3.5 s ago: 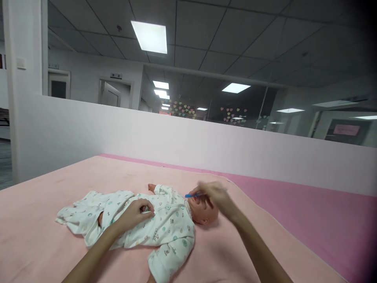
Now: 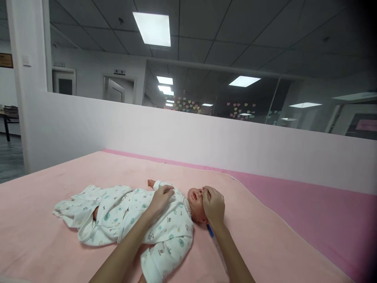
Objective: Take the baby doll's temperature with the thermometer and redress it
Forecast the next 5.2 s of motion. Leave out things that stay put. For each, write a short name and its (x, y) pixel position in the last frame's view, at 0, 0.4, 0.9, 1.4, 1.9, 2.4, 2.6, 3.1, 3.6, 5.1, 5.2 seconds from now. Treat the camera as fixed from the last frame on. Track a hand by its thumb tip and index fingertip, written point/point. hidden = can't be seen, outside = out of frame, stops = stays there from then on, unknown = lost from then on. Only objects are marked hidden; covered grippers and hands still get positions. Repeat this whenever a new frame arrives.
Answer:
left hand: (174, 191)/(175, 189) (182, 203)/(181, 206) (177, 200)/(183, 199) (177, 199)/(183, 198) (177, 205)/(179, 205) (169, 203)/(169, 207) (169, 203)/(172, 204) (165, 213)/(172, 213) (163, 204)/(167, 206) (149, 204)/(146, 206) (149, 204)/(146, 205)
right hand: (207, 190)/(202, 191) (193, 199)/(188, 197) (181, 206)/(174, 198) (183, 204)/(177, 196) (183, 204)/(178, 197) (185, 206)/(178, 201) (185, 206)/(179, 202) (182, 208)/(176, 205) (183, 206)/(177, 205) (186, 206)/(179, 204) (187, 206)/(180, 204)

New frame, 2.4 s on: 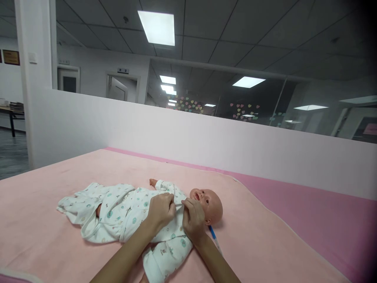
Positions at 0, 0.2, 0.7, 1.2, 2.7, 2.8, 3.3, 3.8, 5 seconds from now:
left hand: (171, 203)/(171, 207) (171, 203)/(174, 204) (167, 213)/(175, 213) (165, 204)/(170, 206) (151, 204)/(148, 205) (152, 203)/(149, 204) (151, 207)/(149, 206) (149, 209)/(151, 210) (150, 211)/(151, 211)

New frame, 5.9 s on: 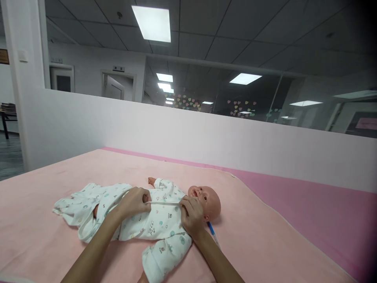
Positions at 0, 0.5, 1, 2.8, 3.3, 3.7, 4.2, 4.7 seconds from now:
thermometer with blue end: (214, 236) (214, 236) (214, 236) (214, 236) (214, 238) (200, 221) (183, 202) (175, 192)
left hand: (146, 205)/(148, 207) (149, 193)/(150, 199) (179, 194)/(181, 192) (173, 187)/(172, 191) (173, 187)/(173, 190) (173, 185)/(173, 188) stops
right hand: (185, 204)/(179, 205) (186, 209)/(180, 207) (184, 213)/(178, 212) unknown

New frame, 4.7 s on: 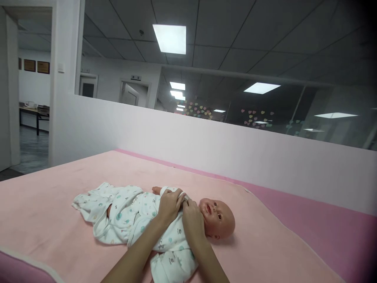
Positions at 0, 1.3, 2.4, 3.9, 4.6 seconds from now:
left hand: (183, 193)/(182, 199) (175, 201)/(173, 197) (175, 196)/(174, 194) (177, 197)/(168, 194) (176, 195)/(168, 193)

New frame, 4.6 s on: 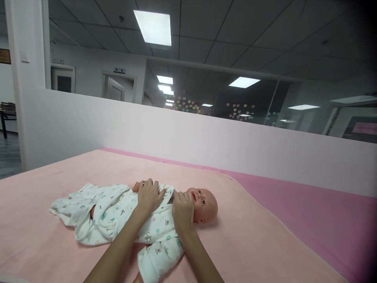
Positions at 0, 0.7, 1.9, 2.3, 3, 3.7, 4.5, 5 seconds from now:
left hand: (164, 188)/(157, 187) (168, 197)/(158, 187) (166, 198)/(160, 186) (166, 197)/(160, 186) (166, 196)/(159, 185) (167, 195)/(157, 178) (166, 196)/(160, 182) (166, 196)/(163, 185)
right hand: (178, 198)/(173, 196) (178, 203)/(174, 204) (205, 193)/(199, 193) (205, 192)/(201, 187) (208, 192)/(209, 181) (208, 191)/(213, 180) (206, 192)/(205, 183) (207, 193)/(201, 193)

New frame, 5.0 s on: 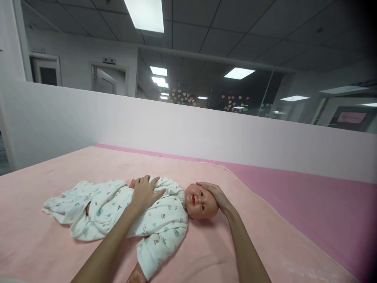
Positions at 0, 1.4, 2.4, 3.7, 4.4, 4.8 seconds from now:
left hand: (163, 189)/(160, 178) (162, 184)/(159, 174) (160, 182)/(161, 189) (161, 188)/(161, 177) (163, 182)/(166, 180) (161, 182)/(164, 179)
right hand: (203, 184)/(197, 184) (203, 182)/(202, 174) (204, 184)/(202, 182) (187, 190)/(185, 189) (184, 193)/(182, 188) (189, 188)/(186, 185)

